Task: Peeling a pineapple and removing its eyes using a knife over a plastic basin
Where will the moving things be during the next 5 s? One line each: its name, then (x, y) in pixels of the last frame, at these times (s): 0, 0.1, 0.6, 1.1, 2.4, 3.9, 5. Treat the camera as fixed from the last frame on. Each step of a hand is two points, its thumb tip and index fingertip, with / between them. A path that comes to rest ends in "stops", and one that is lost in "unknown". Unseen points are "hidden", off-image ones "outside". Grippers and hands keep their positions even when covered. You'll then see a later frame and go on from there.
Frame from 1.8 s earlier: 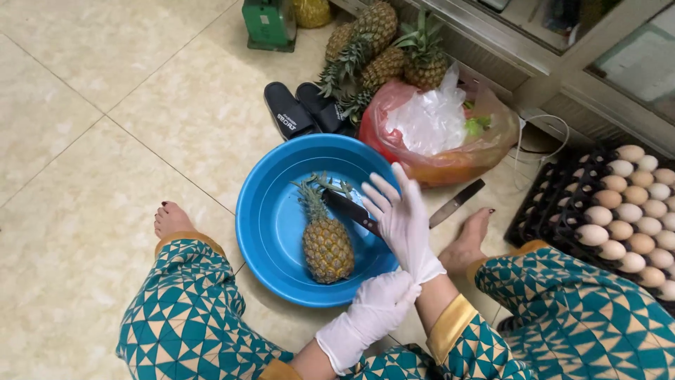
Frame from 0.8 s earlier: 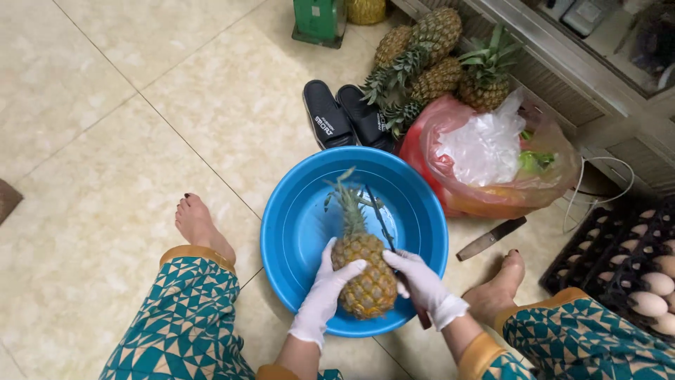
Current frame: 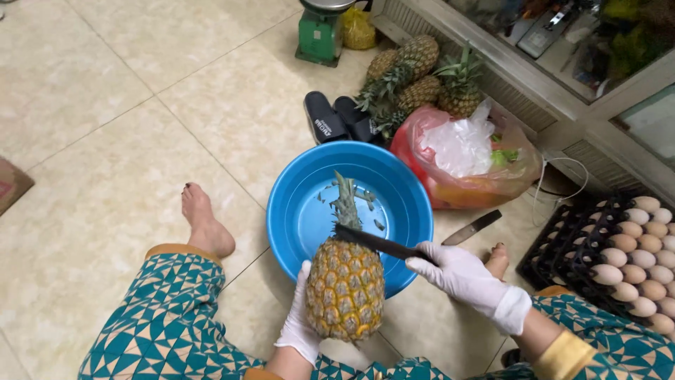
pineapple with trimmed crown: (346, 288) (340, 285) (338, 280) (341, 272) (346, 272) (361, 278) (355, 253)
large black knife with red handle: (395, 249) (393, 244) (370, 224) (376, 232) (376, 226) (363, 205) (398, 221)
left hand: (305, 264)/(347, 256) (305, 272)/(346, 263) (319, 262)/(346, 258) (314, 245)/(328, 244) (355, 246)/(329, 240) (374, 256)/(353, 240) (324, 236)/(340, 234)
right hand: (410, 262)/(414, 260) (405, 255)/(412, 254) (366, 229)/(387, 242) (386, 238)/(401, 246) (370, 232)/(396, 234) (362, 206)/(392, 216) (399, 236)/(417, 225)

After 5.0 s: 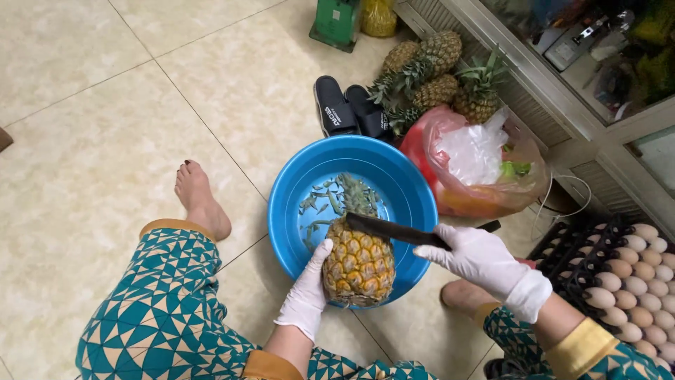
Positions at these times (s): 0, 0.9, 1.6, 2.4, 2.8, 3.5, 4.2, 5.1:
pineapple with trimmed crown: (359, 261) (366, 271) (353, 254) (360, 225) (360, 210) (350, 228) (347, 219) (345, 218)
large black knife with red handle: (411, 235) (362, 189) (366, 201) (398, 187) (391, 172) (394, 237) (384, 238) (370, 229)
left hand: (327, 239)/(342, 237) (359, 255)/(351, 226) (370, 241)/(337, 210) (367, 256)/(360, 194) (349, 222)/(326, 187) (350, 231)/(354, 248) (354, 242)/(314, 230) (350, 239)/(311, 232)
right hand: (409, 250)/(427, 239) (361, 191)/(384, 209) (361, 199)/(385, 213) (369, 195)/(379, 194) (365, 200)/(379, 181) (389, 218)/(382, 232) (382, 242)/(402, 253) (371, 232)/(393, 244)

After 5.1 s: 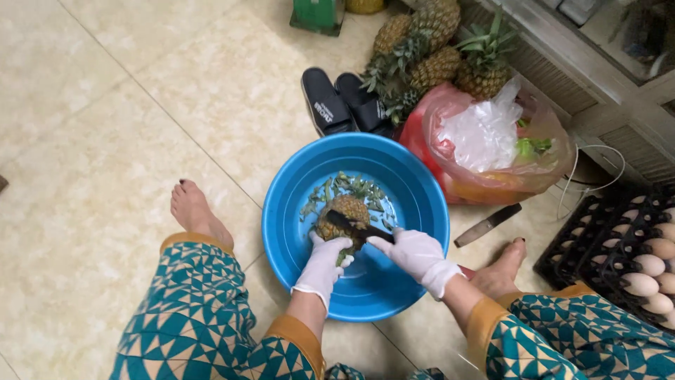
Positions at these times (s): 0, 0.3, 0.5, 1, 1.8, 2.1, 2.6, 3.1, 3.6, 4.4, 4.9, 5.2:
pineapple with trimmed crown: (344, 220) (344, 231) (346, 228) (344, 233) (346, 235) (346, 220) (341, 220) (342, 225) (342, 228) (337, 232) (340, 237) (347, 220)
large black knife with red handle: (369, 232) (369, 214) (375, 229) (373, 222) (373, 205) (377, 239) (368, 232) (363, 230) (355, 220) (365, 218) (365, 207) (372, 242)
left hand: (351, 243)/(312, 237) (355, 252)/(319, 238) (352, 252)/(315, 238) (350, 257)/(313, 235) (351, 266)/(318, 240) (351, 252)/(316, 225) (344, 248)/(308, 225) (346, 252)/(313, 227) (347, 252)/(313, 227) (344, 255)/(310, 230) (340, 269)/(308, 231) (349, 252)/(312, 228)
right hand: (369, 237)/(397, 245) (362, 215)/(386, 230) (372, 232)/(397, 248) (372, 226)/(394, 242) (358, 206)/(382, 237) (380, 247)/(406, 247) (361, 239)/(391, 239) (358, 231)/(386, 244) (350, 222)/(377, 231) (362, 222)/(391, 241) (356, 201)/(378, 234) (378, 250)/(404, 255)

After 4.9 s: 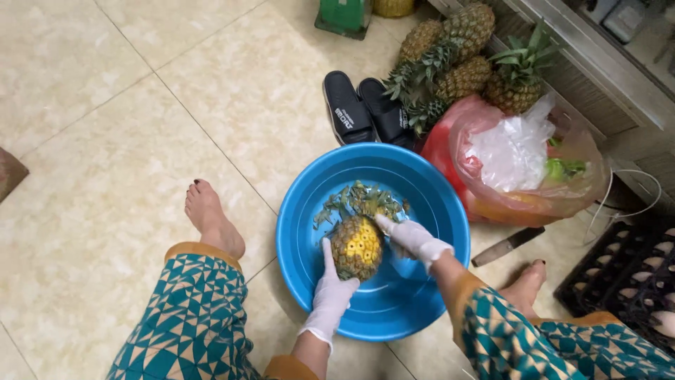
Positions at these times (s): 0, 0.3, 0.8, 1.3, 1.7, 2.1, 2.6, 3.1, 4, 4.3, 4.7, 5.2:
pineapple with trimmed crown: (355, 248) (363, 231) (372, 237) (375, 234) (374, 240) (373, 243) (369, 247) (369, 250) (367, 239) (365, 247) stops
large black knife with red handle: (384, 220) (389, 257) (397, 237) (402, 261) (390, 240) (394, 237) (401, 242) (392, 225) (396, 261) (394, 229) (394, 256) (387, 221)
left hand: (353, 282)/(323, 239) (364, 265)/(326, 236) (369, 264)/(341, 231) (370, 267)/(342, 229) (372, 268)/(343, 232) (371, 271)/(343, 235) (368, 275)/(339, 236) (363, 286)/(336, 240) (366, 273)/(333, 238) stops
right hand: (374, 213)/(395, 249) (395, 267)/(421, 272) (392, 245)/(422, 254) (406, 271)/(429, 280) (385, 243)/(410, 260) (386, 239)/(412, 257) (399, 245)/(425, 262) (384, 224)/(407, 250) (398, 273)/(423, 281) (389, 234)/(410, 251) (392, 266)/(417, 275) (380, 221)/(400, 250)

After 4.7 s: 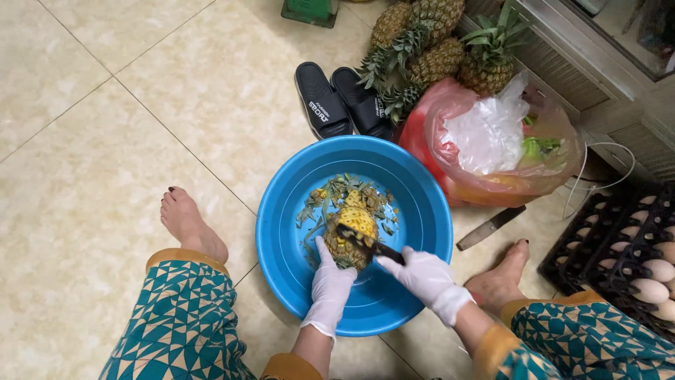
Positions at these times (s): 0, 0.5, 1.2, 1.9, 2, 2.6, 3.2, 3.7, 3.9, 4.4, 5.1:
pineapple with trimmed crown: (351, 236) (350, 239) (354, 237) (344, 229) (343, 229) (345, 235) (342, 242) (341, 243) (341, 246) (341, 242) (347, 219)
large black knife with red handle: (380, 249) (370, 215) (385, 232) (377, 245) (375, 243) (376, 237) (375, 230) (370, 218) (371, 220) (374, 218) (378, 236)
left hand: (352, 272)/(315, 237) (352, 272)/(317, 236) (355, 247)/(351, 253) (352, 248)/(324, 245) (351, 248)/(325, 245) (354, 254)/(321, 249) (346, 266)/(327, 245) (345, 269)/(324, 246) (344, 272)/(323, 251) (342, 268)/(319, 246) (350, 243)/(317, 230)
right hand: (378, 259)/(404, 267) (363, 216)/(385, 243) (381, 242)/(398, 259) (367, 254)/(397, 255) (364, 251)/(395, 253) (371, 244)/(398, 256) (370, 235)/(395, 255) (357, 215)/(382, 245) (356, 219)/(385, 249) (362, 212)/(384, 243) (374, 246)/(402, 249)

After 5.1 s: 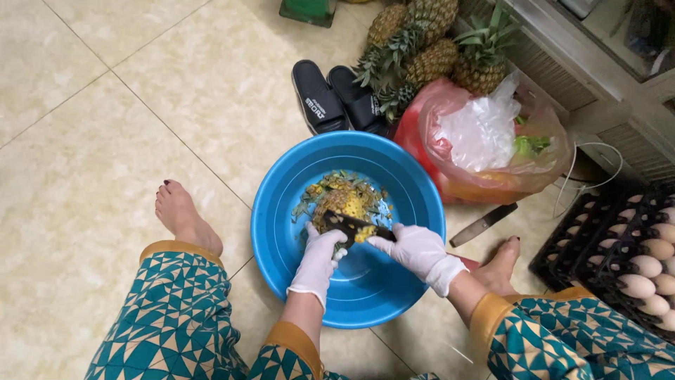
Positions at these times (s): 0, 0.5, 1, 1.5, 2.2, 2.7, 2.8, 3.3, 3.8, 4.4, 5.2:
pineapple with trimmed crown: (342, 214) (336, 224) (338, 222) (336, 226) (334, 226) (335, 228) (333, 226) (343, 216) (345, 217) stops
large black knife with red handle: (372, 229) (357, 212) (366, 221) (354, 206) (363, 205) (368, 206) (369, 204) (380, 237) (367, 219) (381, 224) (383, 215)
left hand: (345, 237)/(311, 225) (347, 240)/(313, 226) (345, 245)/(313, 228) (345, 250)/(313, 229) (339, 256)/(310, 229) (335, 263)/(304, 228) (333, 259)/(302, 229) (344, 245)/(315, 221) stops
right hand: (368, 239)/(396, 243) (354, 213)/(377, 234) (361, 228)/(388, 235) (346, 207)/(369, 238) (350, 203)/(373, 238) (355, 199)/(366, 228) (356, 195)/(371, 233) (381, 248)/(407, 249) (358, 224)/(385, 231) (367, 226)/(396, 240) (371, 216)/(398, 235)

